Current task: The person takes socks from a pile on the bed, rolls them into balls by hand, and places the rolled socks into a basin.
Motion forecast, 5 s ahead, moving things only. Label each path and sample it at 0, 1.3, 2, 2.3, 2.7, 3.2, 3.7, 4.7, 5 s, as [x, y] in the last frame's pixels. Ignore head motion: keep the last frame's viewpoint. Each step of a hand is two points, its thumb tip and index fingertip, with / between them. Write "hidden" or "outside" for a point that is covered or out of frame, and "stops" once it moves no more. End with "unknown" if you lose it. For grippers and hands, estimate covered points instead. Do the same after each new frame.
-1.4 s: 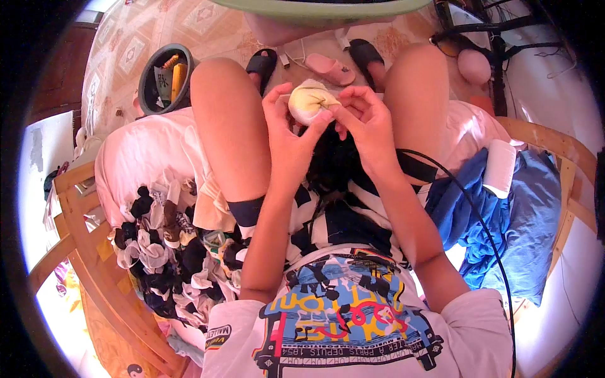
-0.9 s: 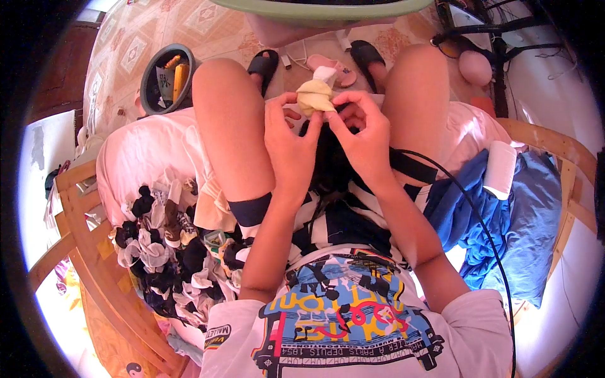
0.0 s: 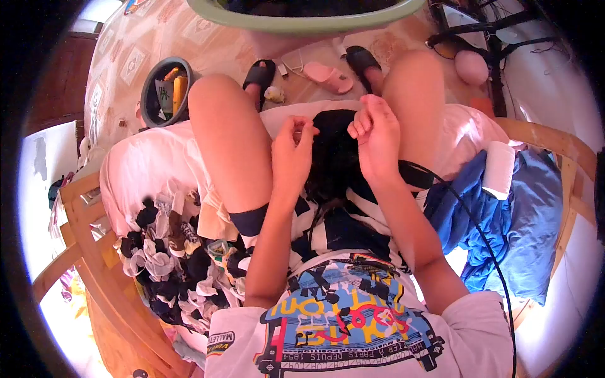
white and pale yellow sock ball: [274, 94] [291, 84] [291, 82] [267, 97] [303, 103] [298, 113] [307, 114] [308, 142] [313, 143]
left hand: [309, 123]/[309, 122] [298, 153]/[297, 137] [289, 147]/[288, 136] [273, 128]/[273, 121] [295, 125]/[284, 115] [293, 125]/[286, 116] [298, 131]/[290, 117] [280, 145]/[290, 120] [282, 143]/[292, 118]
right hand: [371, 99]/[367, 102] [292, 87]/[291, 75] [285, 83]/[298, 76] [269, 106]/[281, 93] [311, 130]/[315, 111] [313, 139]/[316, 122] [317, 128]/[331, 100] [332, 135]/[321, 119] [336, 128]/[322, 119]

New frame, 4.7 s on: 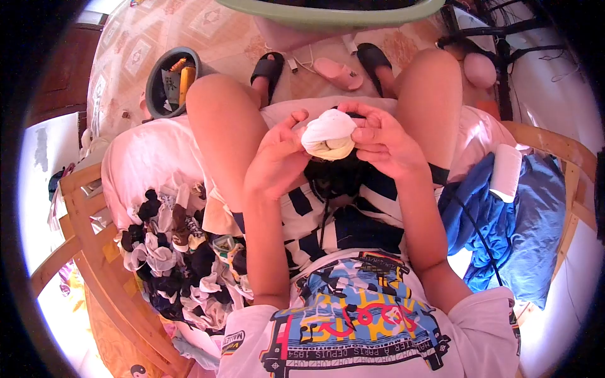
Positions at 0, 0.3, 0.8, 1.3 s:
white and pale yellow sock ball: [329, 135] [333, 136] [329, 119] [337, 124]
left hand: [302, 137]/[311, 112] [304, 134]/[313, 110] [329, 130]/[315, 108] [323, 129]/[319, 115]
right hand: [356, 129]/[344, 112] [361, 122]/[344, 112] [354, 112]/[344, 102] [326, 132]/[339, 107]

